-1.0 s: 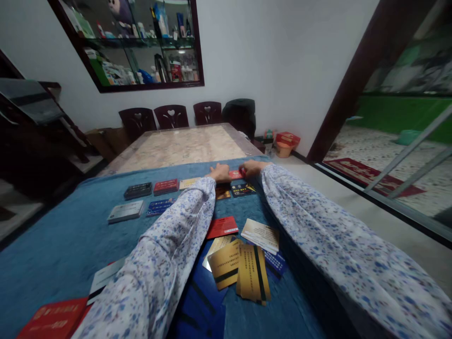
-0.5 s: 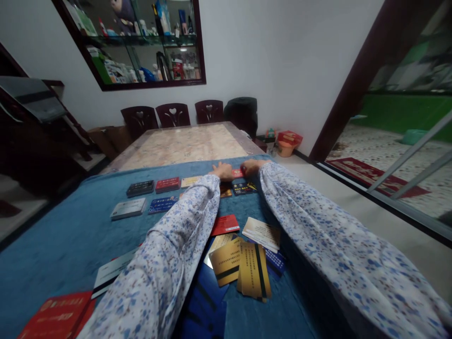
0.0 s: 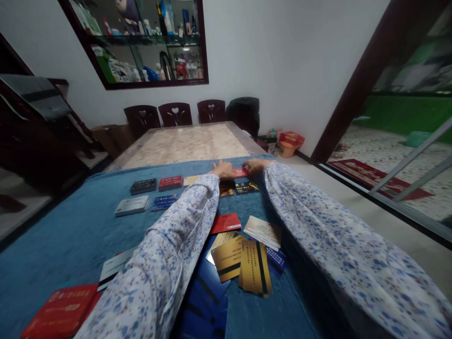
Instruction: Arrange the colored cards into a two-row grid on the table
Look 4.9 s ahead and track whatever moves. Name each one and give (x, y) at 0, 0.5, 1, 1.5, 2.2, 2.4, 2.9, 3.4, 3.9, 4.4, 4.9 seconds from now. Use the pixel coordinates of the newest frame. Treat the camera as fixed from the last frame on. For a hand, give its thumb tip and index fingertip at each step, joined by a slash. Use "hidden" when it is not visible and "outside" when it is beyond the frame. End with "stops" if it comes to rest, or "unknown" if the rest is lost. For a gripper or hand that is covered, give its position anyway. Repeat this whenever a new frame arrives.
gold card stack: (255, 268) (255, 268) (255, 268) (255, 268) (258, 271) (252, 275) (243, 270) (237, 260) (228, 250) (219, 237) (218, 227)
left hand: (233, 178)/(230, 176) (228, 176)/(227, 173) (223, 189)/(224, 183) (224, 217)/(230, 206) (251, 270)/(252, 268) (243, 272)/(240, 264) (236, 273)/(230, 252) (228, 268)/(226, 259) (212, 259)/(217, 262) (198, 237)/(213, 231) (197, 221)/(210, 213)
right hand: (248, 177)/(240, 169) (257, 176)/(247, 164) (254, 181)/(247, 175) (253, 201)/(246, 198) (248, 227)/(243, 229) (246, 236)/(238, 238) (244, 245)/(231, 239) (242, 245)/(232, 238) (239, 237)/(228, 238) (236, 227)/(229, 223) (235, 219)/(224, 208)

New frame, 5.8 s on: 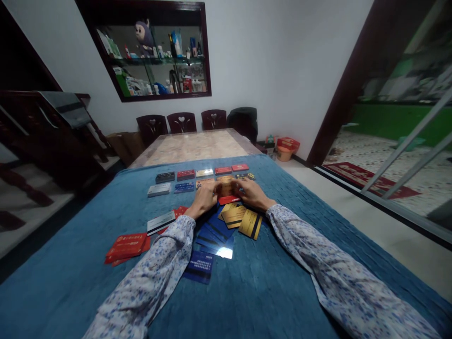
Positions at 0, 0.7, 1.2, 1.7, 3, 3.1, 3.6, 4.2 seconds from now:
gold card stack: (227, 189) (226, 188) (226, 187) (227, 185) (226, 178) stops
left hand: (214, 194)/(222, 185) (216, 197)/(220, 185) (217, 197)/(220, 190) (219, 193)/(220, 185) (218, 185)/(218, 184) stops
right hand: (238, 191)/(230, 183) (237, 192)/(231, 180) (236, 194)/(232, 184) (238, 191)/(235, 185) (237, 182)/(233, 180) stops

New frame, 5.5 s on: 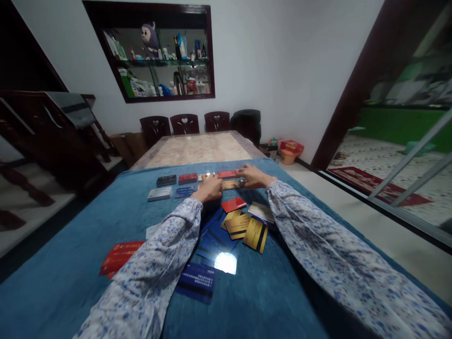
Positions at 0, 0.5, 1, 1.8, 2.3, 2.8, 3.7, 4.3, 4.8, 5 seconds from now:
red card stack with gold emblem: (234, 204) (234, 204) (233, 205) (232, 203) (231, 198) (230, 198) (230, 196) stops
left hand: (220, 191)/(221, 189) (222, 198)/(224, 192) (232, 211)/(225, 212) (227, 207)/(224, 214) (220, 199)/(225, 201) (218, 197)/(227, 193) (218, 204)/(222, 194) (220, 205)/(224, 190) stops
right hand: (242, 185)/(234, 180) (243, 193)/(234, 188) (245, 203)/(235, 198) (243, 203)/(238, 204) (239, 193)/(236, 195) (242, 194)/(237, 194) (242, 201)/(236, 189) (241, 200)/(235, 188) stops

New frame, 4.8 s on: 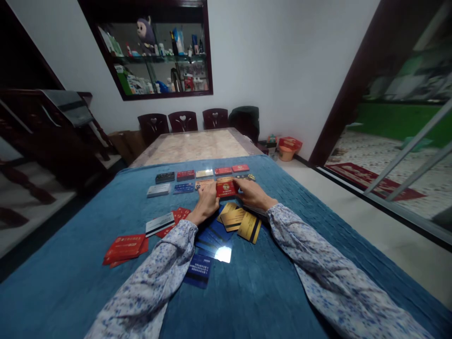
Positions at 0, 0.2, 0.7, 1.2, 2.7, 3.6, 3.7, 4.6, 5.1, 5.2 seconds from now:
red card stack with gold emblem: (226, 189) (227, 188) (233, 183) (238, 172) (240, 167) stops
left hand: (217, 199)/(220, 184) (218, 199)/(220, 186) (223, 192)/(225, 185) (232, 180)/(231, 173) (235, 172)/(234, 171) unknown
right hand: (237, 194)/(231, 181) (238, 194)/(231, 181) (242, 190)/(237, 180) (246, 178)/(244, 171) (249, 171)/(245, 169) (248, 173)/(244, 170) (248, 173)/(243, 169) (253, 172)/(250, 171) (254, 186)/(250, 188) (254, 190)/(251, 191)

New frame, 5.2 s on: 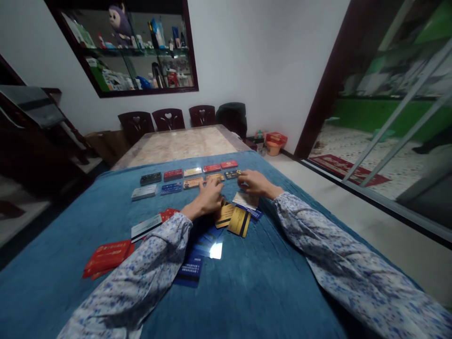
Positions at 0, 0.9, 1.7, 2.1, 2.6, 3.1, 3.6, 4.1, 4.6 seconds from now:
gold card stack: (239, 221) (236, 215) (226, 207) (223, 204) (218, 200) (217, 197) stops
left hand: (221, 198)/(225, 190) (239, 228)/(233, 219) (220, 214)/(220, 215) (217, 210)/(217, 214) (205, 200)/(214, 199) (203, 201)/(210, 195) (205, 204)/(210, 195) (207, 204)/(210, 192) (208, 204)/(209, 197)
right hand: (242, 186)/(240, 187) (234, 199)/(232, 201) (232, 211)/(227, 207) (229, 206)/(226, 205) (227, 193)/(223, 195) (230, 195)/(222, 191) (230, 200)/(221, 187) (229, 200)/(223, 189) (228, 201)/(225, 193)

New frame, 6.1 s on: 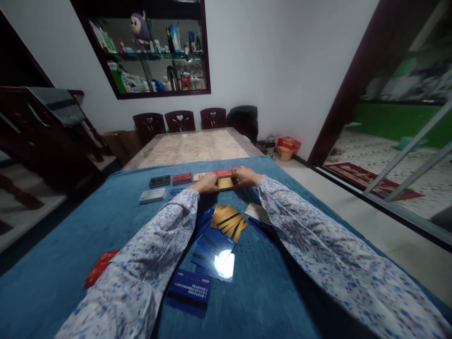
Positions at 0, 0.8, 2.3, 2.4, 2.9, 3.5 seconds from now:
left hand: (217, 190)/(217, 185) (215, 191)/(216, 190) (211, 188)/(212, 187) (210, 188)/(212, 186) (206, 194)/(209, 195) (190, 222)/(192, 223)
right hand: (236, 188)/(232, 182) (236, 190)/(232, 185) (233, 185)/(229, 180) (232, 183)/(229, 181) (221, 185)/(220, 189) (210, 209)/(205, 209)

